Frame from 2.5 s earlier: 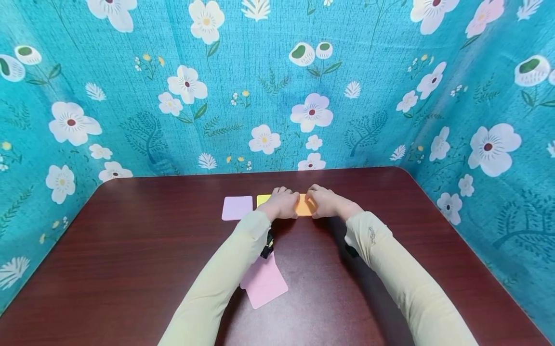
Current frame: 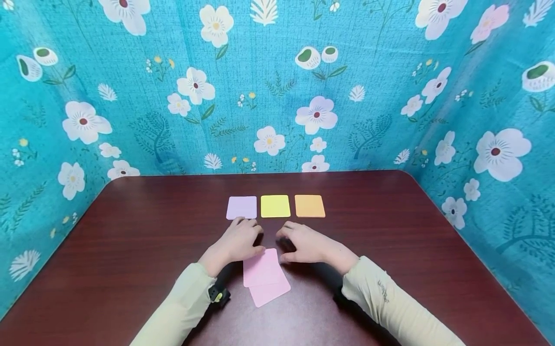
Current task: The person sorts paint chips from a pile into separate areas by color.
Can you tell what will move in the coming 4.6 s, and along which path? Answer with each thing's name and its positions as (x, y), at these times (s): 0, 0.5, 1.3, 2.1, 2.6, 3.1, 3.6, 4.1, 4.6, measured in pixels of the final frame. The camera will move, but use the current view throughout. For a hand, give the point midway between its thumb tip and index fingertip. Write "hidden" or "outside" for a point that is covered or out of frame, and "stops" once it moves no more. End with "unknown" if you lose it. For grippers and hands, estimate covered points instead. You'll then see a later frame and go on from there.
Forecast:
pink square paint chip: (260, 266) (260, 266) (262, 264) (261, 264) (251, 252) (230, 237) (219, 222) (211, 214) (207, 210)
left hand: (267, 242) (265, 260) (261, 268) (260, 268) (251, 255) (232, 239) (219, 224) (211, 217) (208, 214)
right hand: (283, 249) (279, 264) (278, 265) (275, 266) (264, 253) (244, 238) (232, 224) (224, 217) (219, 214)

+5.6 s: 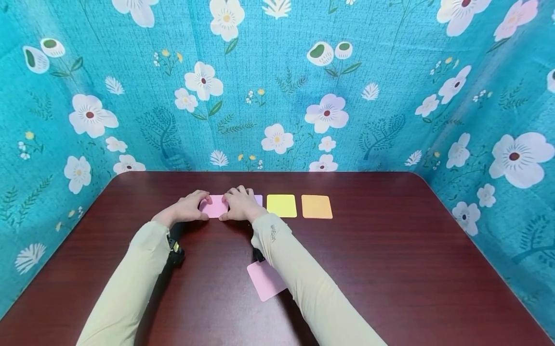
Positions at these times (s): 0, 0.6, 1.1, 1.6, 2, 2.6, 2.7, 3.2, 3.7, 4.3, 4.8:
left hand: (214, 211) (215, 210) (216, 211) (228, 220) (236, 229) (253, 246) (255, 249) (262, 269) (268, 282) (269, 283) (263, 274)
right hand: (226, 210) (225, 210) (230, 209) (244, 215) (252, 224) (267, 241) (269, 245) (278, 262) (284, 272) (283, 272) (277, 264)

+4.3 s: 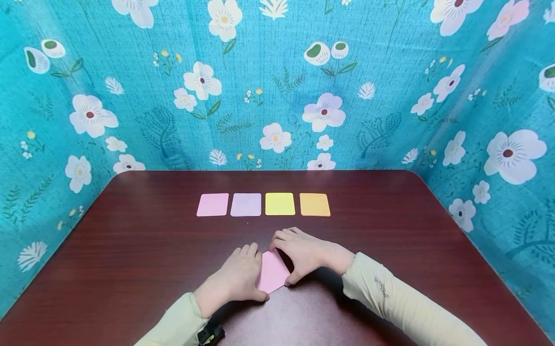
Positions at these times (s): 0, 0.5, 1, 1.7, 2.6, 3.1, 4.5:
pink square paint chip: (271, 271) (266, 264) (258, 248) (241, 227) (226, 213) (221, 205) (213, 204)
left hand: (268, 279) (261, 270) (253, 253) (238, 229) (224, 214) (219, 208) (212, 210)
right hand: (282, 268) (276, 261) (268, 247) (251, 227) (239, 213) (233, 206) (224, 208)

